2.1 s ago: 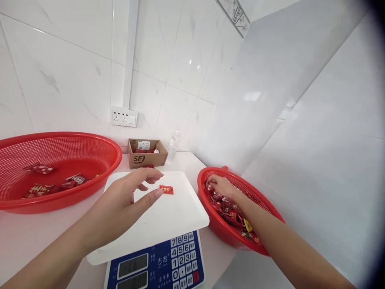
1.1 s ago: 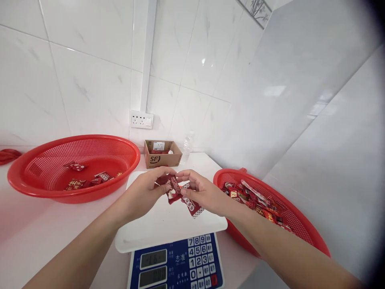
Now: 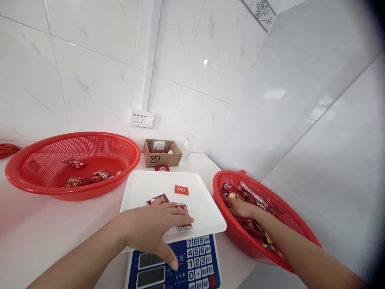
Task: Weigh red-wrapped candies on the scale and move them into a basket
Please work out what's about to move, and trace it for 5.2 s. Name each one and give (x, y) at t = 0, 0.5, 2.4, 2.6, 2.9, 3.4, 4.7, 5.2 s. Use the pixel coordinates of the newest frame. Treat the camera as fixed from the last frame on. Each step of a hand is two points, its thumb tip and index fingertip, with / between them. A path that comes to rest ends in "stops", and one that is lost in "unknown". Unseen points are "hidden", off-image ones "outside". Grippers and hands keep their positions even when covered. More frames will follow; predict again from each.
dark red candy with checkered ends: (183, 217) (169, 195) (172, 208) (172, 208) (172, 208) (172, 208) (172, 215) (173, 213)
left hand: (181, 269)/(195, 221) (163, 213)/(171, 188) (161, 204)/(166, 189) (162, 204)/(166, 190) (161, 204)/(165, 190) (162, 205)/(166, 190) (173, 238)/(185, 209) (168, 219)/(175, 195)
right hand: (224, 211)/(217, 203) (232, 204)/(225, 206) unknown

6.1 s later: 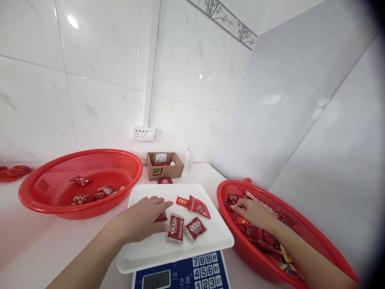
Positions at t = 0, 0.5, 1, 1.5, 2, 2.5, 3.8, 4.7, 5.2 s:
dark red candy packet with picture: (161, 216) (162, 213) (157, 205) (152, 198) stops
red candy packet with round logo: (199, 207) (199, 207) (196, 206) (193, 205) (194, 198) (188, 197) (189, 206) (195, 208) (196, 207)
red and yellow candy packet: hidden (244, 207) (193, 206) (176, 207) (177, 205) (168, 194) (170, 199) (167, 201) (167, 200)
left hand: (170, 224)/(174, 202) (162, 216)/(172, 207) unknown
right hand: (234, 204)/(241, 213) (236, 194)/(242, 202) (189, 192)/(188, 195) (197, 208)/(191, 199) (190, 200)/(189, 196) (187, 201)/(183, 193) (178, 198)/(170, 194) (195, 209)/(186, 200) (192, 197)/(188, 195)

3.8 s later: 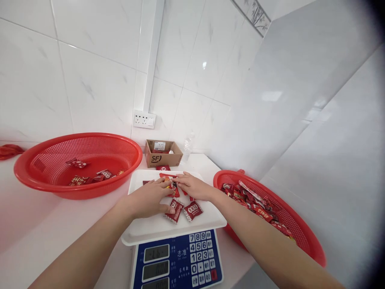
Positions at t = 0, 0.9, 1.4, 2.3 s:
small orange-red candy packet: hidden (183, 187) (182, 187) (183, 172)
left hand: (174, 212)/(178, 194) (154, 197)/(163, 188) (157, 189)/(160, 194) (163, 192)/(160, 197)
right hand: (177, 183)/(169, 180) (193, 194)/(184, 186) (190, 184)/(186, 182) (188, 168)/(186, 172)

